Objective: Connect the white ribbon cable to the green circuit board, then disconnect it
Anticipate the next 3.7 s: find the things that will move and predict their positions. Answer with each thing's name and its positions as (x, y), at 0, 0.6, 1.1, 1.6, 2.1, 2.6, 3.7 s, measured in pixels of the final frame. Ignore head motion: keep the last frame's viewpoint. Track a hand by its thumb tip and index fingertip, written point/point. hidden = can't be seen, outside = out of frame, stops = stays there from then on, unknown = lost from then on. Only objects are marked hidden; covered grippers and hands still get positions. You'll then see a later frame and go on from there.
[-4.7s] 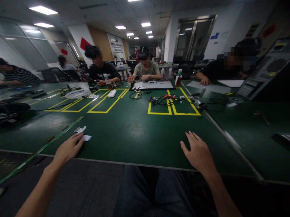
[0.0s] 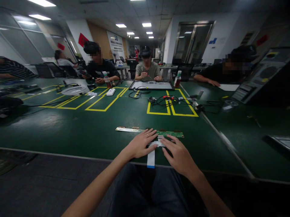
long green circuit board: (150, 132) (150, 132) (151, 132) (151, 132) (151, 132) (150, 132) (117, 130)
white ribbon cable: (152, 151) (151, 151) (152, 151) (153, 152) (152, 151) (153, 151) (134, 140)
right hand: (165, 149)/(159, 140) (165, 148)/(160, 139) (164, 149)/(159, 139) (162, 148)/(160, 138) (164, 147)/(159, 138) (165, 144)/(159, 138) (181, 143)/(178, 137)

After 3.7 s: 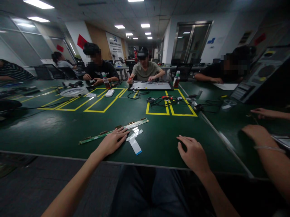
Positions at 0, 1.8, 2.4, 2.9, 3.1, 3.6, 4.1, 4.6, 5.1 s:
long green circuit board: (116, 131) (63, 141) (65, 142) (138, 135) (145, 135) (147, 134) (149, 134) stops
white ribbon cable: (134, 140) hidden (91, 136) (150, 151) (156, 153) (157, 157) stops
right hand: (181, 143)/(177, 137) (179, 143)/(177, 137) (179, 143)/(177, 137) (179, 143)/(176, 137) (176, 145)/(171, 137) (168, 151)/(162, 144) (164, 147)/(161, 141) stops

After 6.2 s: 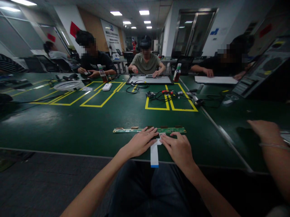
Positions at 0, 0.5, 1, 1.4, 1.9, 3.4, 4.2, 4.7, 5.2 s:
long green circuit board: (150, 130) (149, 130) (149, 130) (149, 131) (149, 131) (40, 138) (43, 138) stops
white ribbon cable: (155, 150) (155, 150) (155, 151) (155, 150) (155, 149) (66, 132) (72, 131) (76, 130) hidden
left hand: (156, 141)/(160, 134) (155, 142)/(161, 136) (154, 143)/(161, 141) (155, 145)/(162, 141) (157, 148)/(163, 141) (65, 128)/(62, 126) unknown
right hand: (164, 140)/(162, 135) (164, 140)/(162, 136) (165, 139)/(161, 136) (166, 137)/(163, 135) (185, 137)/(182, 133) stops

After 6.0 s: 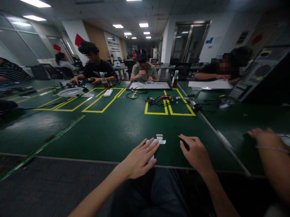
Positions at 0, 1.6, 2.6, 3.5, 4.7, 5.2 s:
long green circuit board: (52, 140) (66, 141) (152, 131) (151, 132) stops
right hand: (182, 142)/(178, 135) (182, 142)/(179, 135) (182, 142)/(179, 136) (164, 145)/(159, 141) (162, 144)/(158, 138) (162, 144)/(158, 138)

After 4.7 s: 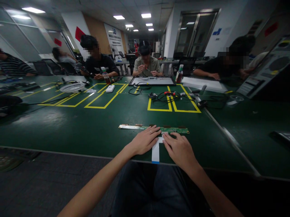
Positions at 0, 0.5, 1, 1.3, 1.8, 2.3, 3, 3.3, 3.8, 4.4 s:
long green circuit board: (154, 128) (154, 128) (154, 128) (154, 129) (154, 129) (151, 127) (69, 135) (49, 138) (46, 140) (46, 139)
white ribbon cable: (156, 147) (156, 148) (156, 147) (156, 148) (156, 148) (156, 145) (91, 131) (72, 133) (72, 133) (75, 132)
left hand: (158, 140)/(163, 132) (157, 140)/(162, 132) (157, 139)/(162, 133) (157, 141)/(163, 137) (157, 143)/(165, 140) (158, 141)/(164, 137) (90, 130)/(92, 125) (70, 131)/(70, 127) (69, 132)/(66, 127) (72, 131)/(69, 127)
right hand: (166, 141)/(162, 135) (166, 141)/(162, 135) (166, 141)/(162, 135) (167, 142)/(163, 135) (167, 141)/(162, 134) (188, 143)/(183, 138) stops

